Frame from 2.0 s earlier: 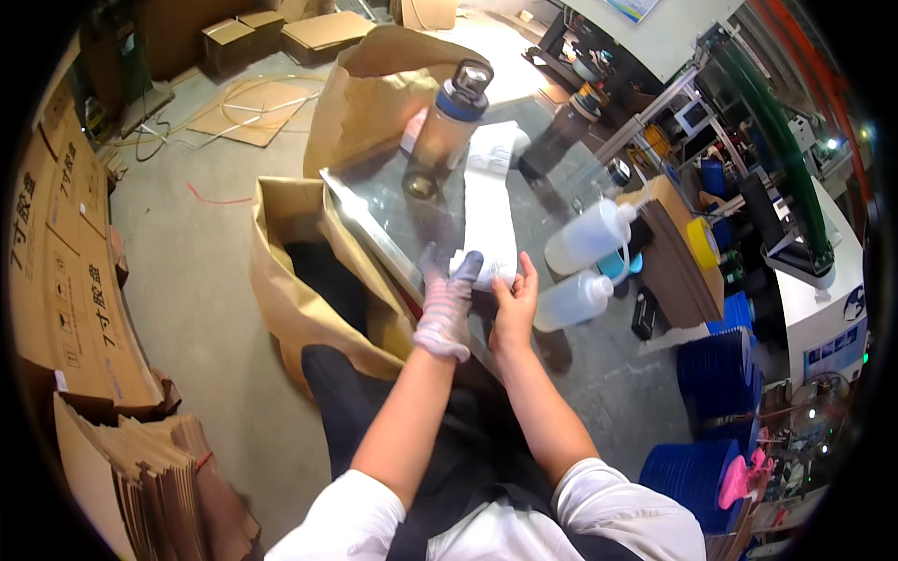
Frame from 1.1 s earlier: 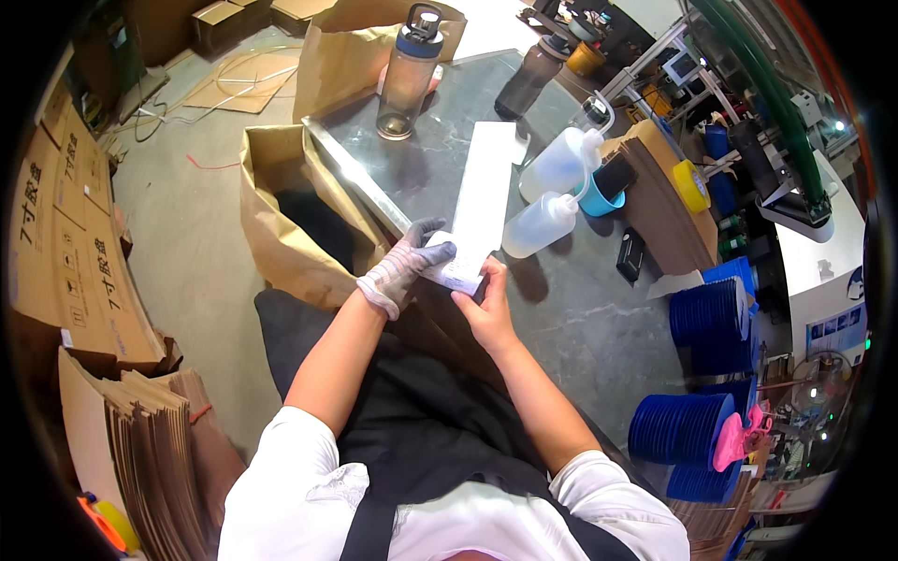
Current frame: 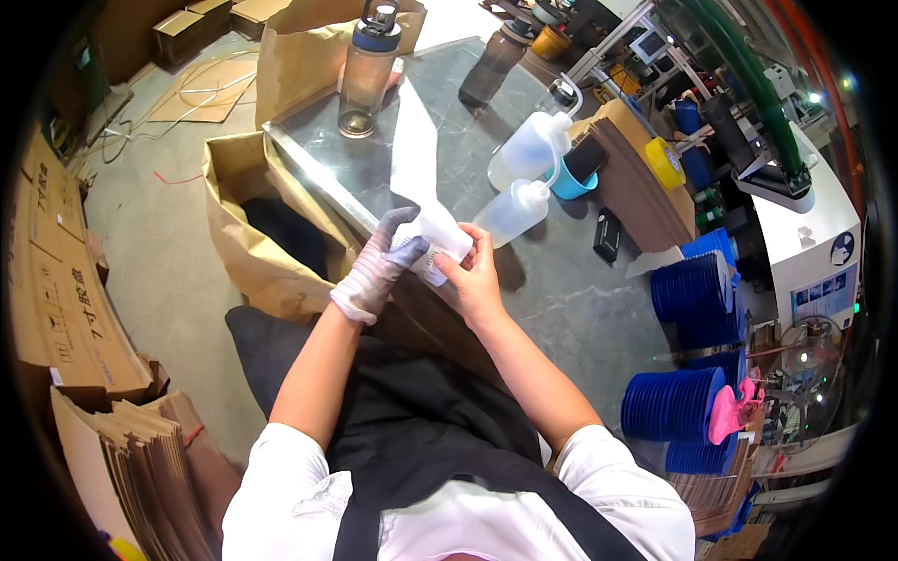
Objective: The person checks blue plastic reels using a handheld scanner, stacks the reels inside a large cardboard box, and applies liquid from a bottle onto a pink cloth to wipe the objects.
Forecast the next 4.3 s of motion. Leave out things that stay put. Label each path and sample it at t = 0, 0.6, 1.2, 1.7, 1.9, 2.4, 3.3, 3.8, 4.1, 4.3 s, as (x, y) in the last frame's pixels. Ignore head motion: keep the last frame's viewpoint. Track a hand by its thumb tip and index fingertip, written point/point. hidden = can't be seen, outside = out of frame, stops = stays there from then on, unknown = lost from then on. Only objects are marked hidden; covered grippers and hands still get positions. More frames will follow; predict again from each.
long white label strip: (415, 154) (467, 165) (461, 167) (465, 163) (464, 159) (459, 156) (439, 176) stops
folded stack of white labels: (434, 252) (433, 284) (423, 280) (423, 267) (418, 265) (401, 258) (459, 256) (608, 180) (560, 162) (563, 163)
left hand: (426, 242)/(421, 215) (425, 265)/(431, 242) (412, 241)/(418, 240) (407, 238)/(407, 235) (403, 238)/(401, 230) (391, 225)/(389, 218) (465, 251)/(452, 198) (546, 268)/(541, 237) (550, 262)/(549, 239) (562, 257)/(561, 238)
right hand: (436, 258)/(458, 227) (426, 243)/(429, 232) (420, 240)/(423, 234) (428, 241)/(426, 225) (423, 234)/(421, 223) (420, 215)/(417, 204) (491, 265)/(491, 227) (618, 186)/(625, 172) (562, 157)/(570, 137) (578, 161)/(586, 140)

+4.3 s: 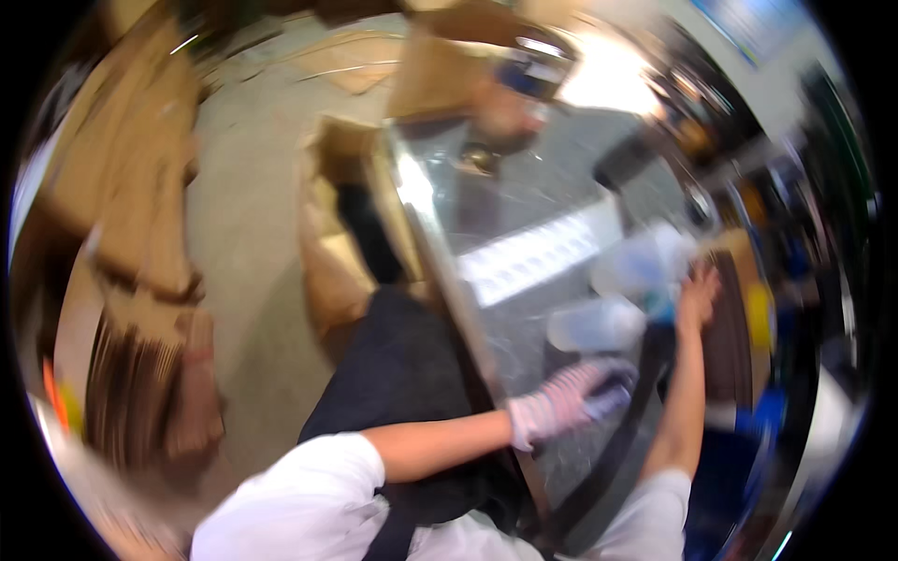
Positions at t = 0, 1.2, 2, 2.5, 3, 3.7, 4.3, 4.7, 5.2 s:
folded stack of white labels: (669, 280) (686, 309) stops
orange and blue tape dispenser: (60, 400) (49, 396) (524, 530) (482, 548) (448, 514) (265, 433) (67, 349) stops
left hand: (621, 394)/(631, 372) (56, 405)/(50, 384) (431, 478)/(467, 451) (484, 515)/(485, 514) (321, 475)/(334, 466) (215, 497)/(210, 503) (117, 498)/(106, 497) (176, 417)/(174, 410) (278, 375)/(274, 369)
right hand: (685, 284)/(700, 265) (378, 484)/(357, 484) outside/(522, 510) (466, 553)/(483, 526) (444, 539)/(481, 517) (292, 456)/(312, 444) (94, 363)/(71, 328) (529, 276)/(564, 257) (586, 237)/(610, 225)

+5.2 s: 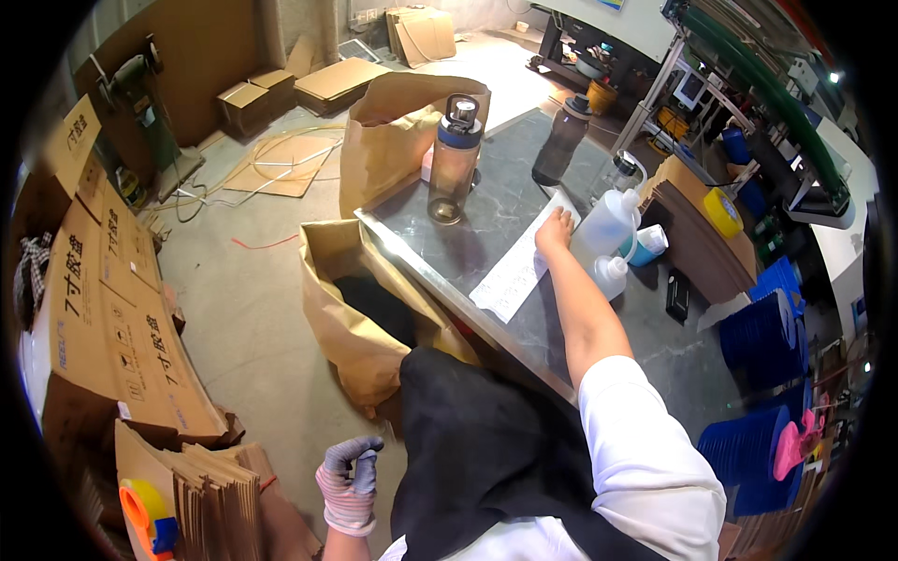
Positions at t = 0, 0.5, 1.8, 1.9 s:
long white label strip: (522, 262) (484, 276) (492, 257) (494, 256)
left hand: (370, 453)/(366, 448) (386, 453)/(383, 448) (480, 228)/(478, 226) (479, 228)/(478, 226)
right hand: (546, 229)/(560, 210) (512, 257)/(520, 242) (513, 230)/(511, 216) (515, 230)/(513, 217)

